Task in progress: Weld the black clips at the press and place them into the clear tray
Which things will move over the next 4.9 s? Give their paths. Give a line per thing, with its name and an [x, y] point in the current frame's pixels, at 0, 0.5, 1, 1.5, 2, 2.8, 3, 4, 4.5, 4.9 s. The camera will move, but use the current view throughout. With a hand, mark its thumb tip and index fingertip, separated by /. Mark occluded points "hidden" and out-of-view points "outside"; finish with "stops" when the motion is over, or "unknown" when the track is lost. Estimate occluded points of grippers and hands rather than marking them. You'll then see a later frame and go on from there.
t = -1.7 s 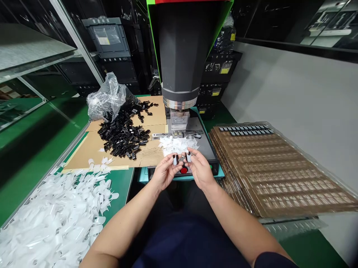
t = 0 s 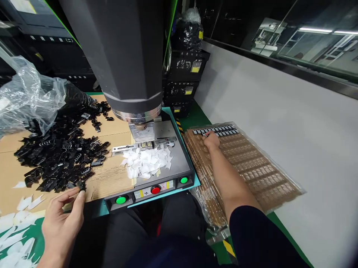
black and white clip: [206, 135] hidden hidden hidden [198, 137] stops
white plastic piece: hidden hidden hidden hidden hidden hidden [147, 173] [143, 144] stops
white plastic piece: hidden hidden hidden hidden hidden hidden [170, 162] [149, 143] stops
left hand: [84, 192]/[77, 190] [84, 192]/[78, 190] [85, 192]/[79, 192] [91, 192]/[87, 190] [141, 184]/[144, 175] [148, 179]/[151, 178] [147, 177]/[150, 175] [141, 148]/[146, 146] [134, 156]/[136, 148] [116, 180]/[116, 170]
right hand: [205, 137]/[206, 135] [205, 136]/[207, 133] [197, 137]/[199, 134] [189, 140]/[188, 138] [175, 169]/[167, 169] [170, 169]/[168, 169] [171, 165]/[171, 165] [148, 146]/[146, 143] [165, 149]/[160, 145] [168, 161]/[165, 159]

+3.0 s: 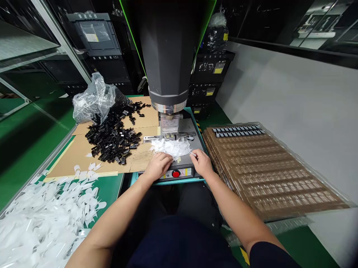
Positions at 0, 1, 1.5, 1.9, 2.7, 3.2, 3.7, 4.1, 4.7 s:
black clip: hidden hidden hidden hidden hidden hidden hidden [123, 163] [166, 135]
black clip: hidden hidden hidden hidden hidden hidden [129, 156] [164, 145] [173, 135]
white plastic piece: [171, 159] [168, 136] [167, 135] [167, 135] [167, 135] [167, 135] [167, 135] [167, 135] hidden
white plastic piece: [191, 153] [173, 136] [172, 135] [172, 135] [172, 135] [172, 135] [172, 135] [172, 135] hidden
left hand: [171, 161]/[173, 160] [167, 139]/[170, 138] [162, 144]/[163, 138] [148, 160]/[148, 153] [116, 157]/[114, 154] [116, 158]/[117, 156] [122, 159]/[121, 159] [126, 164]/[128, 161] [167, 137]/[168, 134]
right hand: [192, 155]/[191, 156] [172, 138]/[170, 136] [186, 141]/[182, 138] [189, 153]/[186, 151] [190, 151]/[188, 150] [131, 161]/[132, 155] [133, 159]/[133, 156] [168, 149]/[167, 145] [174, 137]/[173, 134]

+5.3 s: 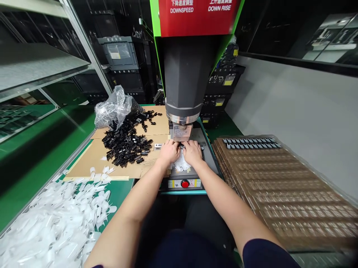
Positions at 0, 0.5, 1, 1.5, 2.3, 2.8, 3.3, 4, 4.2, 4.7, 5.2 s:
left hand: [179, 148]/[178, 145] [176, 151]/[173, 143] [157, 183]/[157, 165] [160, 181]/[157, 165] stops
right hand: [184, 149]/[183, 144] [191, 153]/[189, 145] [213, 181]/[207, 168] [208, 172]/[205, 164] [197, 157]/[194, 152] [201, 150]/[200, 150] [204, 157]/[201, 154] [194, 156]/[191, 155] [196, 157]/[191, 155] [193, 156]/[190, 156] [199, 152]/[199, 153]

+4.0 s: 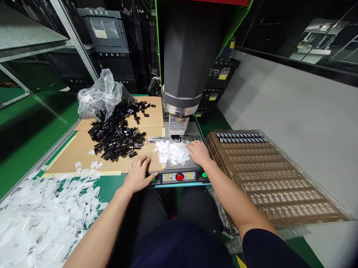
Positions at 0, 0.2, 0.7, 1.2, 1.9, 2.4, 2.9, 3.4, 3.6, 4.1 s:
right hand: [189, 149]/[186, 148] [191, 150]/[186, 148] [189, 149]/[185, 149] [195, 145]/[194, 146] [188, 157]/[192, 144] [185, 151]/[186, 140] [171, 164]/[170, 151] [172, 159]/[167, 150] [175, 156]/[170, 147] [179, 155]/[175, 147]

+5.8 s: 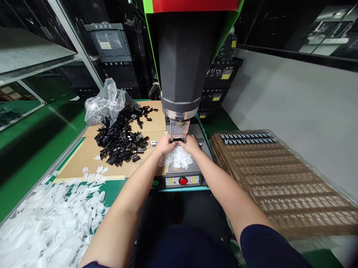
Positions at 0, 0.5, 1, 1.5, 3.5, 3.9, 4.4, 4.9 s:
black clip: [173, 140] [176, 162] [180, 174] [177, 175] [232, 149] hidden hidden hidden
black clip: [183, 140] [186, 159] [186, 173] [189, 173] [235, 147] [230, 149] stops
left hand: [176, 142]/[178, 140] [178, 167]/[175, 160] [182, 180]/[179, 171] [176, 175]/[177, 169] unknown
right hand: [179, 141]/[181, 137] [183, 162]/[184, 156] [183, 176]/[185, 167] [190, 172]/[188, 163] [230, 150]/[233, 148] [237, 149]/[239, 145] [233, 149]/[236, 146] [226, 143]/[229, 140]

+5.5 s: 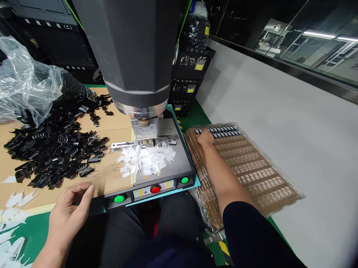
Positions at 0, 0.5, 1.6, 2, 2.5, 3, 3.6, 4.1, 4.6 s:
white plastic piece: hidden hidden [145, 188] [138, 193] [124, 153] [143, 140] stops
white plastic piece: hidden hidden [150, 186] [143, 191] [156, 145] [150, 140] stops
left hand: [94, 187]/[89, 186] [95, 187]/[91, 184] [150, 187]/[151, 179] [143, 195]/[147, 184] [126, 154]/[128, 153] [145, 144]/[146, 144] [148, 146]/[146, 137] [150, 160]/[149, 150] [177, 182]/[176, 165]
right hand: [199, 135]/[202, 132] [182, 145]/[179, 143] [145, 190]/[146, 190] [143, 188]/[147, 189] [160, 147]/[155, 144] [151, 145]/[147, 141] [168, 146]/[161, 141] [172, 155]/[168, 154] [172, 154]/[165, 153]

